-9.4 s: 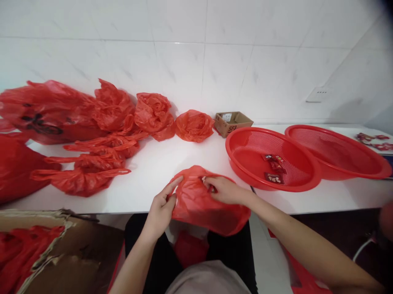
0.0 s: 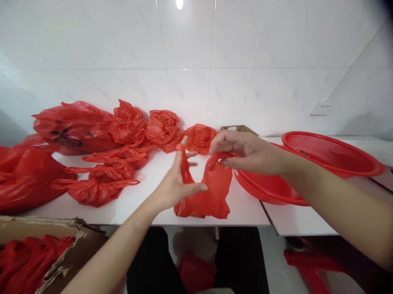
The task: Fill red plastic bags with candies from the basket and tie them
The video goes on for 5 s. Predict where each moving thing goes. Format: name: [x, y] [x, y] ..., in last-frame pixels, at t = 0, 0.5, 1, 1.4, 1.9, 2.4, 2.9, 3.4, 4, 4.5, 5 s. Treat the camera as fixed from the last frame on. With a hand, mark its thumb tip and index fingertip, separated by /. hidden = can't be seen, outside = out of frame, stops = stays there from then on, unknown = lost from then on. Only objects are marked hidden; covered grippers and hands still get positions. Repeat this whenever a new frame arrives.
red plastic bag: [204, 194] [209, 180] [197, 186] [196, 192] [195, 191] [193, 185] [200, 188] [197, 186] [193, 188] [196, 184] [196, 183]
left hand: [206, 183]/[187, 140] [186, 154]/[185, 138] [205, 143]/[205, 157] [201, 145]/[198, 165] [195, 145]/[192, 162] [194, 147]/[195, 158] [187, 163]/[196, 160] [172, 178]/[175, 184] [183, 174]/[185, 178] stops
right hand: [223, 162]/[215, 156] [245, 130]/[244, 129] [203, 141]/[192, 133] [200, 154]/[199, 151] [202, 151]/[200, 149] [200, 165]/[196, 166] [198, 157]/[192, 157] [214, 164]/[214, 170] [197, 180]/[199, 177] [209, 176]/[207, 175] [208, 175]/[208, 175]

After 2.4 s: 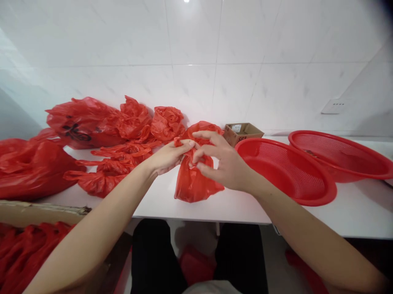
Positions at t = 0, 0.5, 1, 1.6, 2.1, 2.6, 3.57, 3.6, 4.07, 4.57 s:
red plastic bag: [195, 180] [202, 184] [199, 182] [195, 184] [198, 180] [199, 180] [199, 182] [200, 182] [198, 184] outside
left hand: [197, 143]/[197, 153] [190, 159]/[198, 156] [175, 173]/[178, 179] [185, 170]/[188, 174] [188, 168]/[188, 172] [188, 169]/[188, 172] [176, 172]/[178, 166] [179, 172]/[182, 165] [192, 179]/[193, 178] outside
right hand: [203, 161]/[199, 161] [201, 153]/[195, 153] [217, 160]/[217, 166] [199, 176]/[201, 173] [212, 173]/[209, 172] [211, 172]/[211, 172] [219, 166]/[221, 171] [219, 166]/[221, 171] [220, 165]/[222, 168] unknown

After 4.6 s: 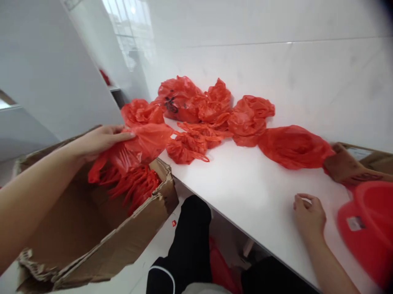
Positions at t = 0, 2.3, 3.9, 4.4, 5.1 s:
red plastic bag: [136, 147] [159, 189] [164, 201] [160, 205] [160, 205]
left hand: [141, 135]/[138, 138] [162, 177]/[161, 178] [170, 200]/[170, 199] [152, 135]/[150, 138] [183, 140]/[186, 141]

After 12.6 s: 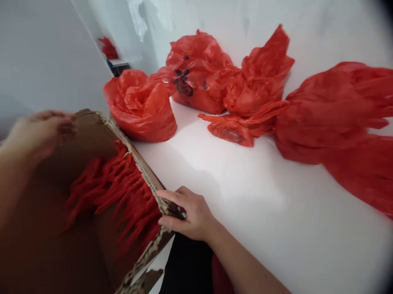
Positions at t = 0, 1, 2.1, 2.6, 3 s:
tied red candy bag: [231, 130] [185, 137] hidden hidden [101, 226]
left hand: [81, 108]/[82, 105] [175, 127]/[179, 126] unknown

